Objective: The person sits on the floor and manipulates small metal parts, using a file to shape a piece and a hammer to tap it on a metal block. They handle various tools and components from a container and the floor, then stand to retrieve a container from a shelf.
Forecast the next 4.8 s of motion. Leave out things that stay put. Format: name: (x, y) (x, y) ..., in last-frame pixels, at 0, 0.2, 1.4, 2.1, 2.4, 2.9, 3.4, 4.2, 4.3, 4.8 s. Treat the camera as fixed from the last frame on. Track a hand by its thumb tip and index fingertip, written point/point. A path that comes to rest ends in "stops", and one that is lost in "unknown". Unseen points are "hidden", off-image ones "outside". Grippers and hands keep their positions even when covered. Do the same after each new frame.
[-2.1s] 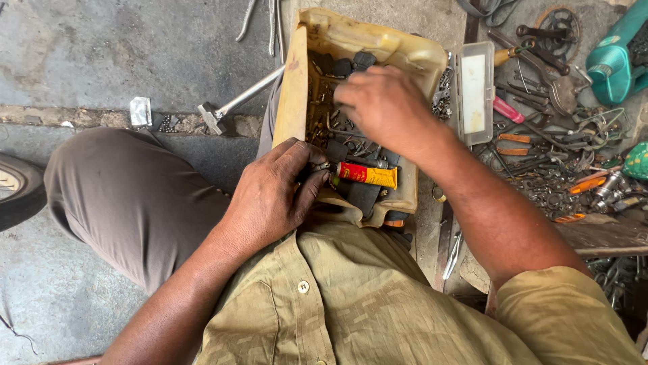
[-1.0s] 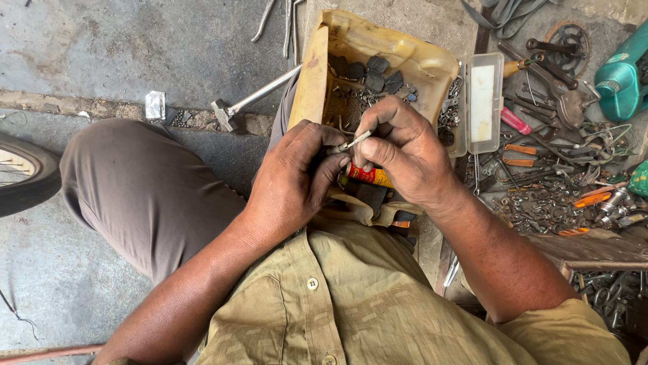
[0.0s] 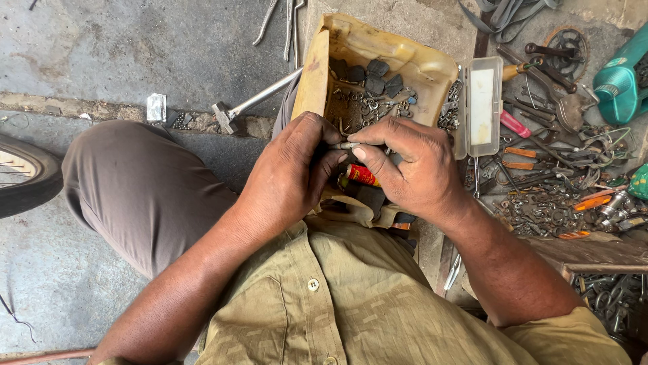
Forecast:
handful of small metal valve parts: (332, 146) (333, 145) (336, 146) (316, 146) (307, 146) (292, 147) (267, 124) (271, 121) (273, 121) (281, 128)
threaded metal valve stem: (346, 146) (349, 144) (348, 144) hidden hidden hidden hidden (287, 129) (288, 131) (298, 135)
left hand: (344, 158)/(330, 142) (343, 156)/(329, 139) (341, 157)/(333, 139) (347, 159)/(339, 141) (341, 159)/(334, 142) (263, 81)/(313, 111) (226, 92)/(262, 91) (227, 95)/(287, 64) (227, 92)/(296, 69) (254, 103)/(300, 84)
right hand: (357, 149)/(357, 139) (361, 144)/(361, 130) (356, 139)/(363, 139) (364, 125)/(354, 112) (359, 136)/(354, 112) (370, 101)/(372, 90) (302, 147)/(313, 122) (284, 155)/(305, 138) (277, 176)/(292, 146) (314, 127)/(317, 110)

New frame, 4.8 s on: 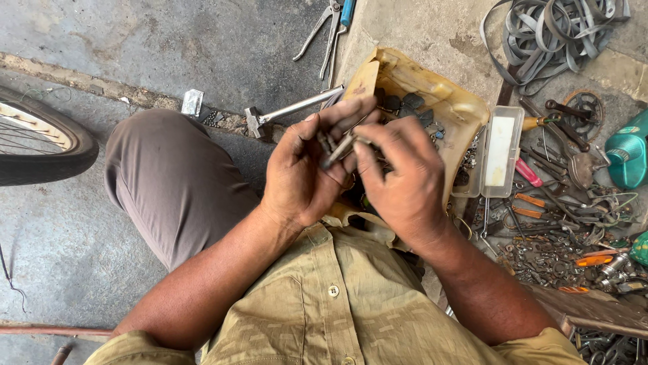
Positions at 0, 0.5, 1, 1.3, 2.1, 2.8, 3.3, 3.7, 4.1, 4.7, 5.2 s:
handful of small metal valve parts: (326, 142) (342, 159) (342, 173) hidden hidden hidden hidden hidden (296, 188) (300, 197) (306, 196)
threaded metal valve stem: (339, 150) (361, 160) (351, 174) hidden hidden hidden hidden (304, 179) (315, 188) (324, 199) (319, 196)
left hand: (307, 115)/(350, 105) (351, 169)/(345, 160) (349, 181)/(337, 174) (343, 188)/(333, 181) (313, 184)/(302, 181) (317, 190)/(305, 185) (318, 190)/(306, 190) (301, 184)/(296, 189) (306, 194)/(308, 186) (318, 213)/(315, 199) (326, 203)/(317, 191)
right hand: (355, 145)/(361, 131) (359, 170)/(364, 158) (355, 184)/(361, 162) (346, 192)/(351, 174) (324, 195)/(322, 159) (322, 192)/(323, 174) (322, 196)/(325, 187) (322, 196)/(316, 172) (324, 197)/(327, 184) (330, 203)/(336, 193) (333, 190)/(341, 188)

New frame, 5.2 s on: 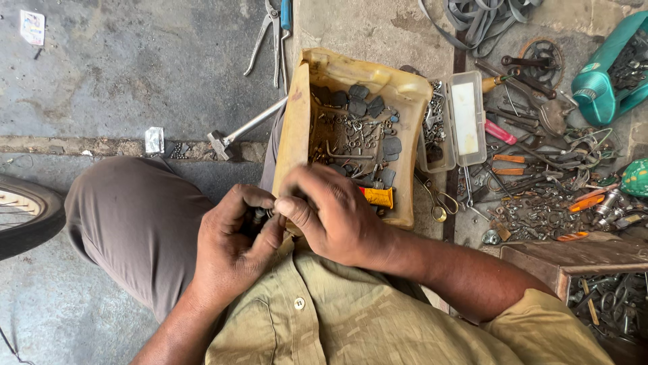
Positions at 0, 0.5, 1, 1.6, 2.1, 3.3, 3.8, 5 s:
handful of small metal valve parts: (260, 214) (273, 227) (269, 217) (259, 220) (259, 211) (261, 212) (264, 205) hidden
threaded metal valve stem: (271, 212) (276, 212) (280, 212) (277, 211) (274, 203) (273, 206) (277, 200) hidden
left hand: (282, 216)/(270, 207) (288, 224)/(285, 211) (287, 222)/(279, 212) (286, 219)/(277, 211) (282, 211)/(273, 202) (284, 211)/(275, 204) (286, 213)/(274, 201) (264, 195)/(257, 199)
right hand: (281, 204)/(291, 199) (282, 194)/(275, 189) (288, 192)/(272, 180) (286, 193)/(273, 186) (288, 198)/(273, 182) (274, 189)/(271, 168) (280, 187)/(272, 180) (277, 202)/(252, 168)

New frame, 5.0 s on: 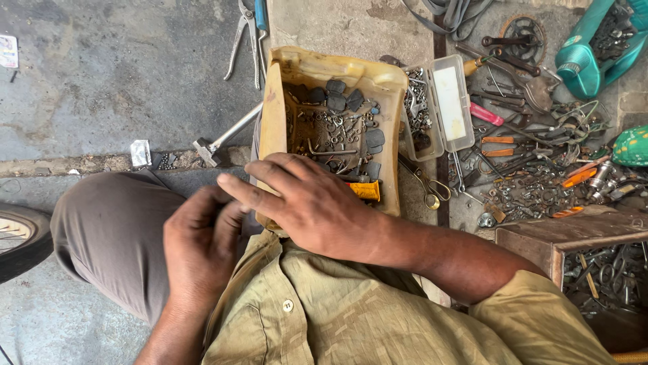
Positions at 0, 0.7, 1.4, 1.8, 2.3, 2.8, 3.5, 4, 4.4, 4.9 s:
threaded metal valve stem: hidden (249, 194) (255, 202) (296, 202) (295, 201) (292, 202) (288, 205) stops
left hand: (246, 201)/(239, 206) (250, 204)/(247, 205) (262, 209)/(261, 203) (297, 211)/(288, 197) (296, 212)/(284, 200) (294, 215)/(283, 201) (290, 217)/(282, 201) stops
right hand: (258, 207)/(226, 176) (281, 197)/(265, 170) (366, 136)/(367, 127) (367, 166)/(374, 164) (373, 165)/(377, 164) (354, 149)/(345, 138) (338, 158)/(333, 152) (332, 160)/(305, 154) (341, 161)/(313, 157) (416, 86)/(410, 72)

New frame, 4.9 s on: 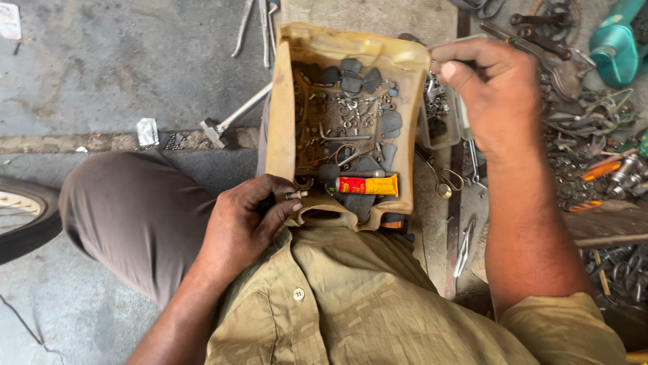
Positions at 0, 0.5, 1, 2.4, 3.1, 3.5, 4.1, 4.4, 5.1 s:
right hand: (440, 69)/(435, 53) (449, 106)/(445, 101) (465, 91)/(464, 83) (448, 117)/(448, 114) (371, 151)/(366, 140) (367, 140)/(359, 132) (381, 140)/(354, 142) (376, 140)/(359, 141) (346, 145)/(328, 142)

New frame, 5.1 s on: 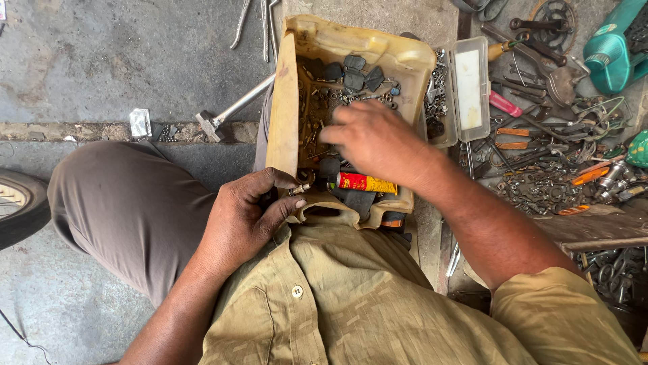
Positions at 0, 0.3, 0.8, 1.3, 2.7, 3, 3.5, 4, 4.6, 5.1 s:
threaded metal valve stem: (299, 190) (298, 189) (298, 189) (265, 197) (275, 153) (297, 157) (305, 182) (268, 154) (292, 201) (280, 180)
left hand: (302, 203)/(295, 191) (301, 203)/(292, 190) (300, 200)/(291, 190) (248, 211)/(263, 188) (271, 151)/(286, 142) (295, 161)/(286, 140) (304, 187)/(293, 178) (271, 161)/(256, 159) (302, 201)/(293, 185) (284, 188)/(273, 178)
right hand: (348, 141)/(330, 138) (338, 139)/(334, 137) (340, 146)/(329, 140) (338, 143)/(336, 130) (337, 145)/(336, 127) (308, 169)/(302, 142) (314, 183)/(309, 168) (306, 183)/(286, 145) (307, 185)/(281, 129) (302, 182)/(283, 148)

